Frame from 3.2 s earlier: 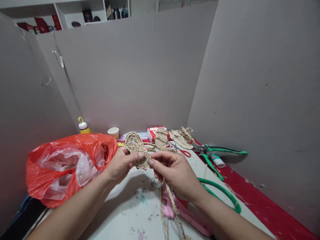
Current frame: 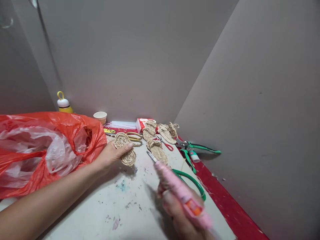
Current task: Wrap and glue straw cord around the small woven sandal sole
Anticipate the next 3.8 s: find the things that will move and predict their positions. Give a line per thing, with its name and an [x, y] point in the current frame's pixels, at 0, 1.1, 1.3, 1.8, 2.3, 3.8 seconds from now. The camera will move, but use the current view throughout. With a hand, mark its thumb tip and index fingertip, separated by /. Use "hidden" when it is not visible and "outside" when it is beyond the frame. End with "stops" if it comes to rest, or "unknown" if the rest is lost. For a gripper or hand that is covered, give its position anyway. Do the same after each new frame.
small woven straw sandal sole with trailing cord: [125, 149] [123, 151] [125, 151] [127, 155] stops
pink hot glue gun: [181, 193] [155, 198] [161, 196] stops
right hand: [159, 197]/[156, 196] [147, 201]/[151, 203] [151, 197]/[152, 200] [151, 197]/[157, 207] [152, 197]/[154, 203] [148, 198]/[160, 208]

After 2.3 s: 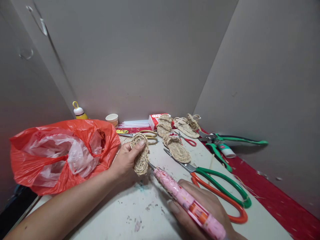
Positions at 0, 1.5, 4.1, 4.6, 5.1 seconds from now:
right hand: [172, 199]/[176, 206] [168, 200]/[183, 212] [177, 197]/[170, 194] unknown

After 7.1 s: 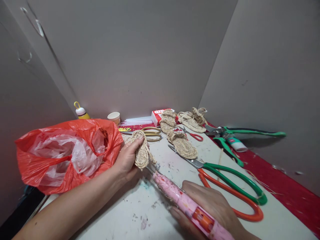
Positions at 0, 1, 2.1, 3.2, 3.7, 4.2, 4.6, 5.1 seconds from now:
small woven straw sandal sole with trailing cord: [141, 149] [128, 143] [92, 137] [103, 135] [112, 132] [116, 127] stops
pink hot glue gun: [188, 206] [145, 216] stops
left hand: [145, 137]/[147, 140] [133, 128]/[137, 138] [91, 119]/[98, 137] [96, 116]/[105, 130] [112, 121]/[119, 130] [132, 133]/[131, 136] stops

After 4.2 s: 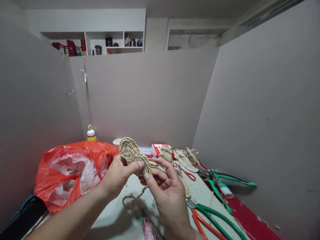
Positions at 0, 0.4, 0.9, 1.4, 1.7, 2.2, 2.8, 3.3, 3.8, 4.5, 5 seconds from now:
small woven straw sandal sole with trailing cord: [134, 156] [135, 156] [135, 156] [135, 156] [135, 156] [136, 156] [134, 189] [134, 186] [136, 183] [137, 179] [138, 177]
left hand: [145, 163]/[144, 165] [146, 163]/[143, 165] [146, 164]/[142, 165] [145, 163]/[142, 168] [145, 162]/[142, 167] [147, 165]/[149, 166] [140, 182]/[150, 161] [146, 182]/[147, 169] [148, 176]/[146, 170] [147, 171]/[145, 166] [147, 166]/[145, 162]
right hand: [145, 171]/[152, 162] [146, 173]/[151, 164] [145, 174]/[149, 165] [145, 174]/[149, 164] [146, 174]/[148, 165] [149, 169]/[150, 161] [153, 184]/[138, 181] [152, 181]/[147, 175] [154, 175]/[149, 173] [155, 168]/[151, 171] [154, 169]/[148, 165]

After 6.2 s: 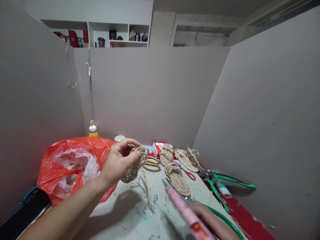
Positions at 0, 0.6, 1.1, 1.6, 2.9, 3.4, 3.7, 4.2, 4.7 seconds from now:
small woven straw sandal sole with trailing cord: [134, 165] [138, 181] [139, 183] [139, 183] [138, 193] [139, 190] stops
pink hot glue gun: hidden [206, 195] [207, 196] hidden [192, 200] [188, 191] [184, 189] [191, 191] [183, 190]
left hand: [142, 153]/[140, 148] [151, 166]/[150, 162] [152, 172]/[152, 167] [153, 173]/[151, 168] [152, 188]/[151, 186] [190, 211]/[183, 222] [201, 229]/outside [202, 231]/outside [180, 204]/outside

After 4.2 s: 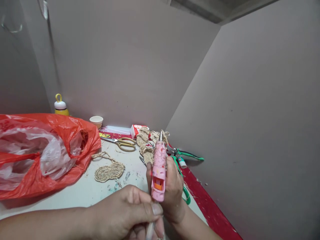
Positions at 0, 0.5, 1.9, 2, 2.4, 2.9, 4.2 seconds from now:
small woven straw sandal sole with trailing cord: [110, 172] [110, 172] [110, 172] [110, 172] [110, 172] [109, 174] [123, 168]
pink hot glue gun: [159, 169] [152, 168] [165, 162] [165, 162] [159, 157] [161, 161] [166, 165]
left hand: [164, 207]/[163, 234] [148, 181]/[158, 220] [161, 201]/[155, 225] [161, 200]/[156, 224] [152, 179]/[148, 197] [119, 170]/[117, 164] [131, 159]/[128, 156]
right hand: [154, 168]/[151, 166] [153, 166]/[150, 166] [161, 161]/[160, 157] [161, 161]/[162, 157] [152, 161]/[157, 164] [150, 164]/[152, 172] [155, 171]/[159, 179]

